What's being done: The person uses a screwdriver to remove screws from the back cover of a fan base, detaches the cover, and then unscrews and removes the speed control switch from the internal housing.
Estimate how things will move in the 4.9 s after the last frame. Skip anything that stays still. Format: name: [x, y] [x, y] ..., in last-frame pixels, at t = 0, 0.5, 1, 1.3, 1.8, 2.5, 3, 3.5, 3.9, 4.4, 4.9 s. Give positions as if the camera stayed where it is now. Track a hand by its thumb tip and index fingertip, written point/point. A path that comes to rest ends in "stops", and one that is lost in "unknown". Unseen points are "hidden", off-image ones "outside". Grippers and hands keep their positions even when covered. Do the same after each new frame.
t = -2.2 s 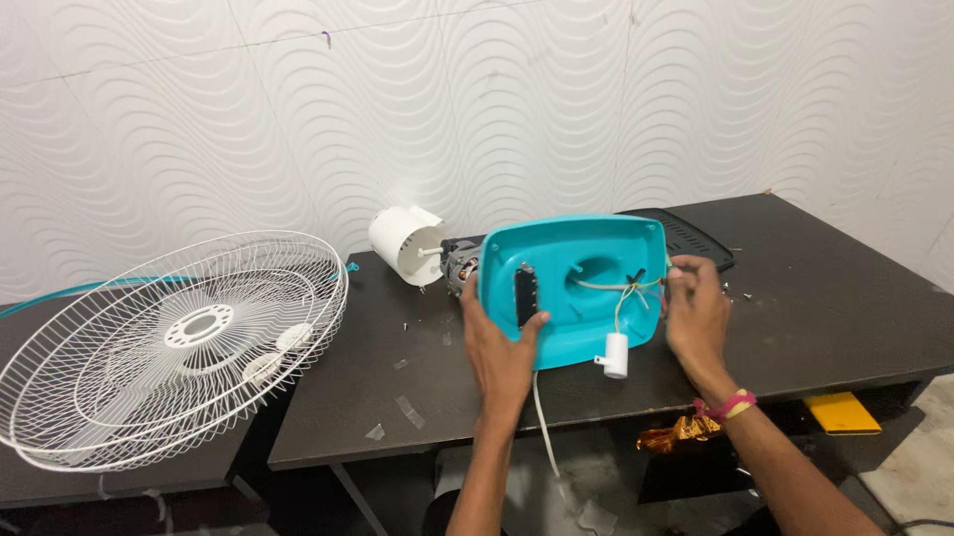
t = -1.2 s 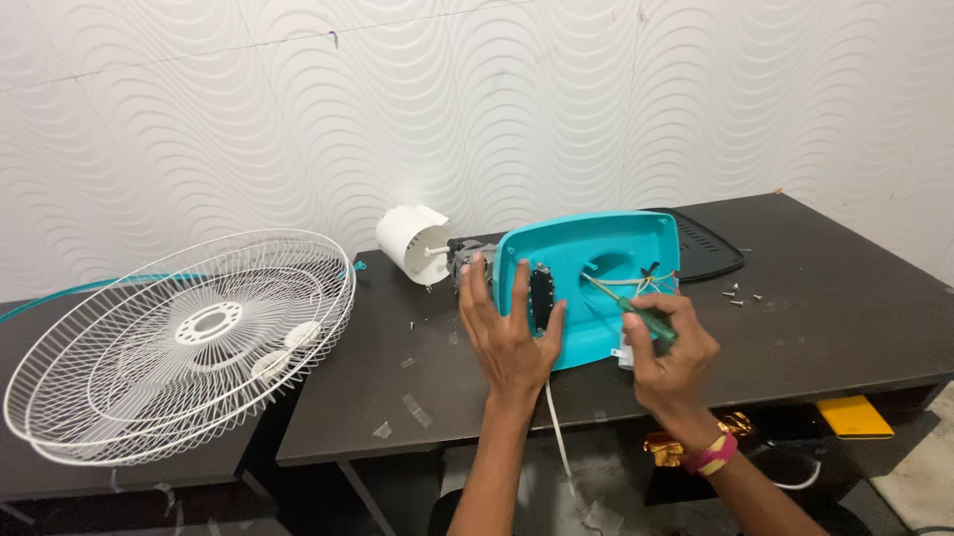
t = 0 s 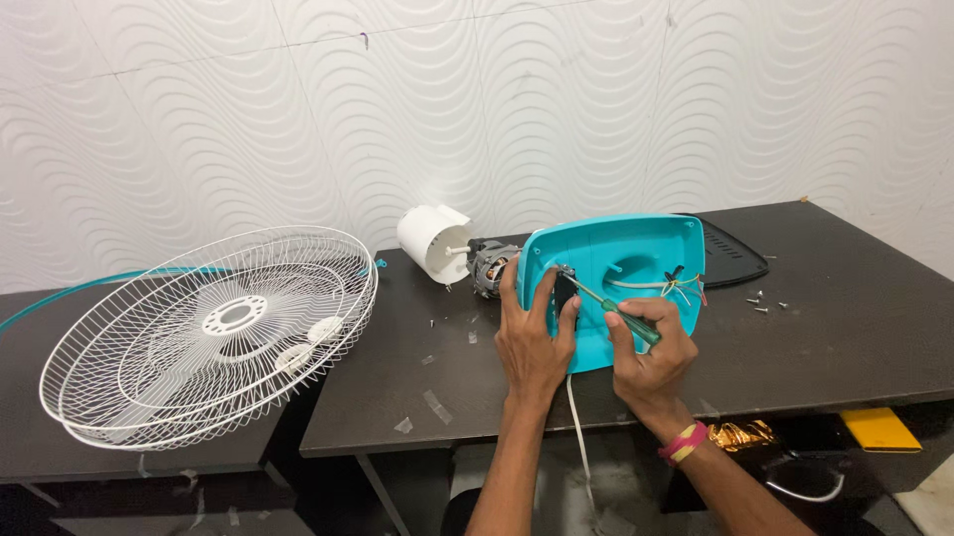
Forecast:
teal fan base with attached motor: [613, 289] [613, 290] [612, 291] [609, 289] [605, 285] [595, 286] stops
green-handled screwdriver: [619, 313] [619, 311] [617, 309] [603, 302] [604, 294] [605, 285] [599, 286] [594, 284] [584, 282] [575, 277] [571, 273]
right hand: [611, 311]/[628, 306] [610, 311]/[627, 304] [606, 310]/[620, 303] [593, 302]/[611, 294] [591, 290]/[608, 287] [596, 289]/[609, 272] [598, 285]/[607, 286] [590, 282]/[585, 278] [586, 283]/[584, 279] [583, 291]/[577, 274] [609, 295]/[575, 263]

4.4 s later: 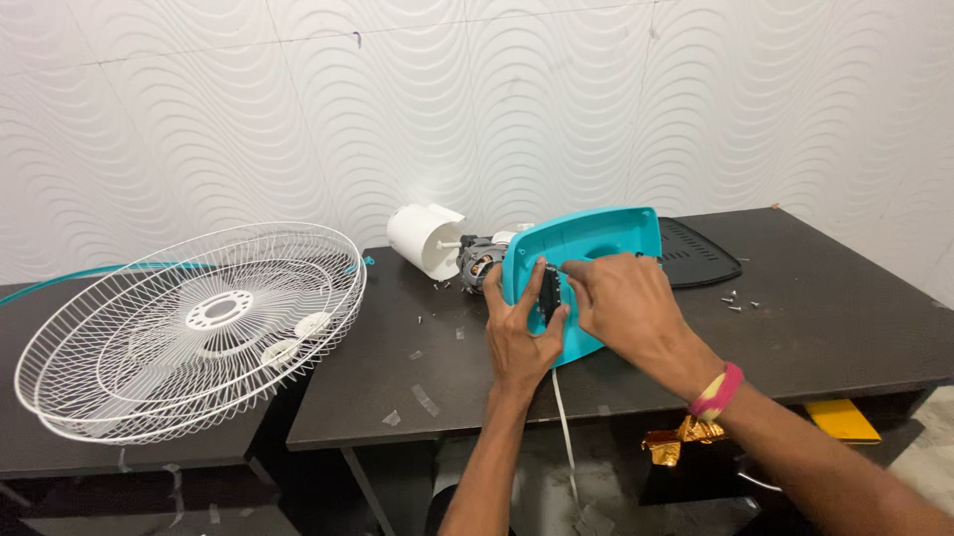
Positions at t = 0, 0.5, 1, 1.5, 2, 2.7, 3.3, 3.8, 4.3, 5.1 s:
right hand: [573, 285]/[567, 269] [597, 289]/[565, 258] [582, 273]/[596, 270] [585, 278]/[570, 260] [590, 286]/[574, 256] [598, 291]/[573, 262] [578, 279]/[597, 278] [586, 284]/[572, 281] [578, 277]/[571, 270] [584, 280]/[583, 268]

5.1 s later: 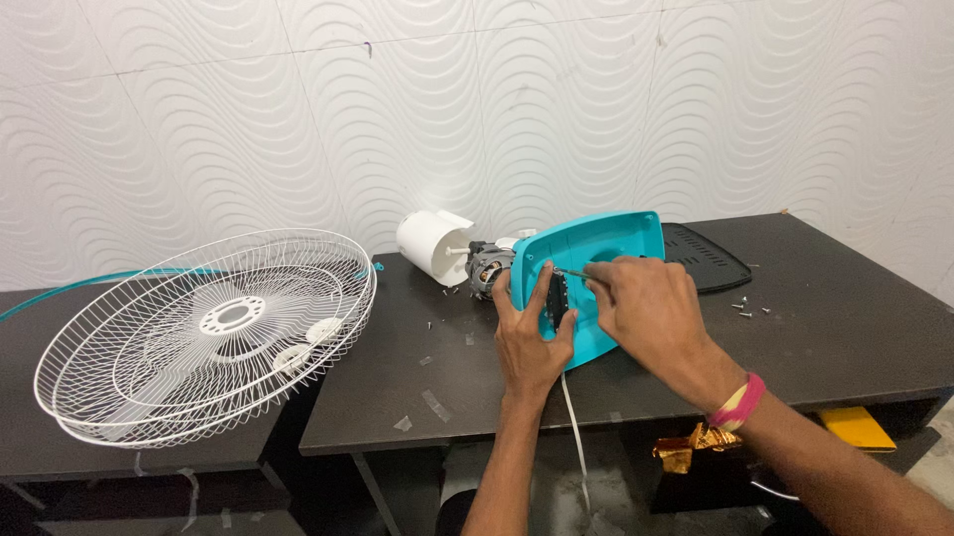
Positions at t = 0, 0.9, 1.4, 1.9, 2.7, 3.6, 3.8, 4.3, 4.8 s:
right hand: [593, 284]/[592, 273] [599, 284]/[587, 263] [588, 283]/[585, 272] [585, 276]/[600, 277] [587, 284]/[583, 271] [599, 286]/[589, 273] [596, 288]/[590, 271] [583, 283]/[589, 273] [575, 276]/[599, 266]

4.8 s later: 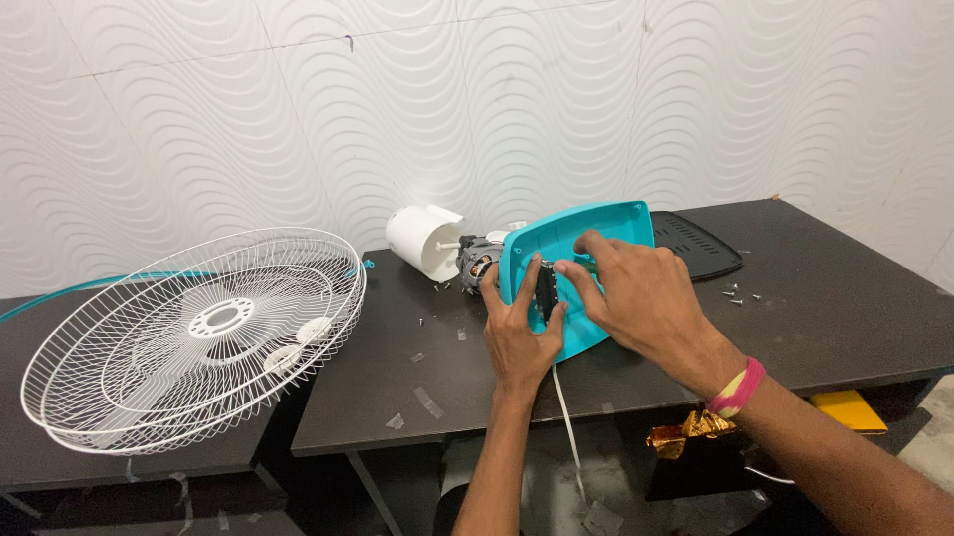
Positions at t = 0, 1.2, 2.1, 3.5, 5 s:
green-handled screwdriver: [580, 264] [600, 260] [564, 252] [624, 298] [706, 290]
left hand: [569, 309]/[540, 257] [568, 310]/[539, 256] [566, 308]/[538, 257] [563, 305]/[533, 266] [532, 299]/[531, 266]
right hand: [564, 269]/[589, 258] [595, 257]/[596, 253] [550, 262]/[560, 254] [618, 313]/[623, 297] [700, 314]/[712, 293]

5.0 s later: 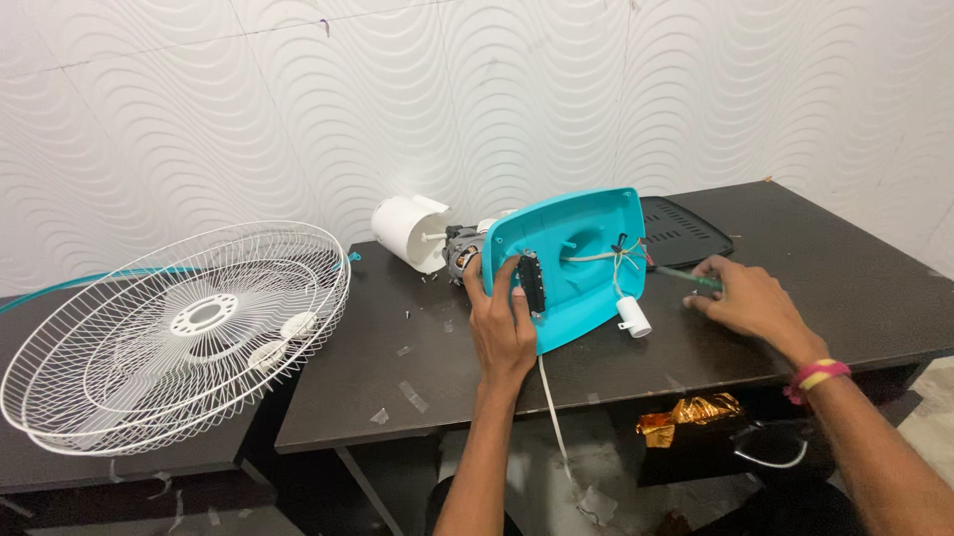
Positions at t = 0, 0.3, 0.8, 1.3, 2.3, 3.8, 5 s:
green-handled screwdriver: [695, 278] [656, 294] [581, 342] [577, 344] [562, 334] [568, 340] [575, 346]
right hand: [689, 303]/[701, 282] [643, 299]/[641, 285] [590, 341]/[588, 345] [586, 340]/[585, 350] [566, 340]/[573, 339] [579, 338]/[558, 352] [581, 336]/[552, 349]

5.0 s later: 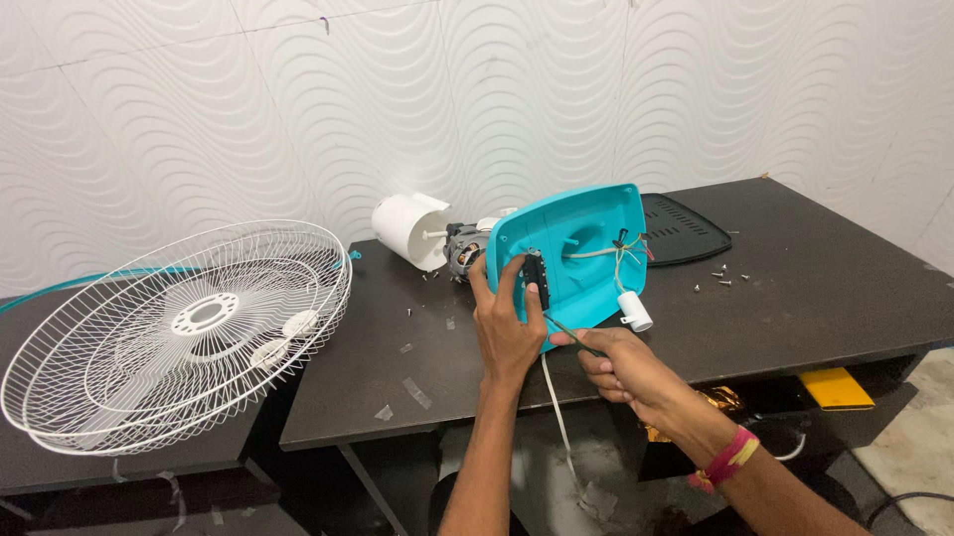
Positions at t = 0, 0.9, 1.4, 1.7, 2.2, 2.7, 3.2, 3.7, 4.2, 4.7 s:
green-handled screwdriver: [578, 341] [570, 326] [569, 329] [569, 333] [562, 324] [568, 332] [564, 330] [557, 315] [567, 323] [580, 328]
right hand: [584, 331]/[554, 344] [582, 326]/[558, 339] [579, 328]/[557, 340] [576, 331]/[566, 325] [579, 350]/[572, 318] [576, 334]/[560, 347] [570, 336]/[554, 336] [581, 353]/[571, 315] [578, 341]/[578, 326] [571, 332]/[570, 328]

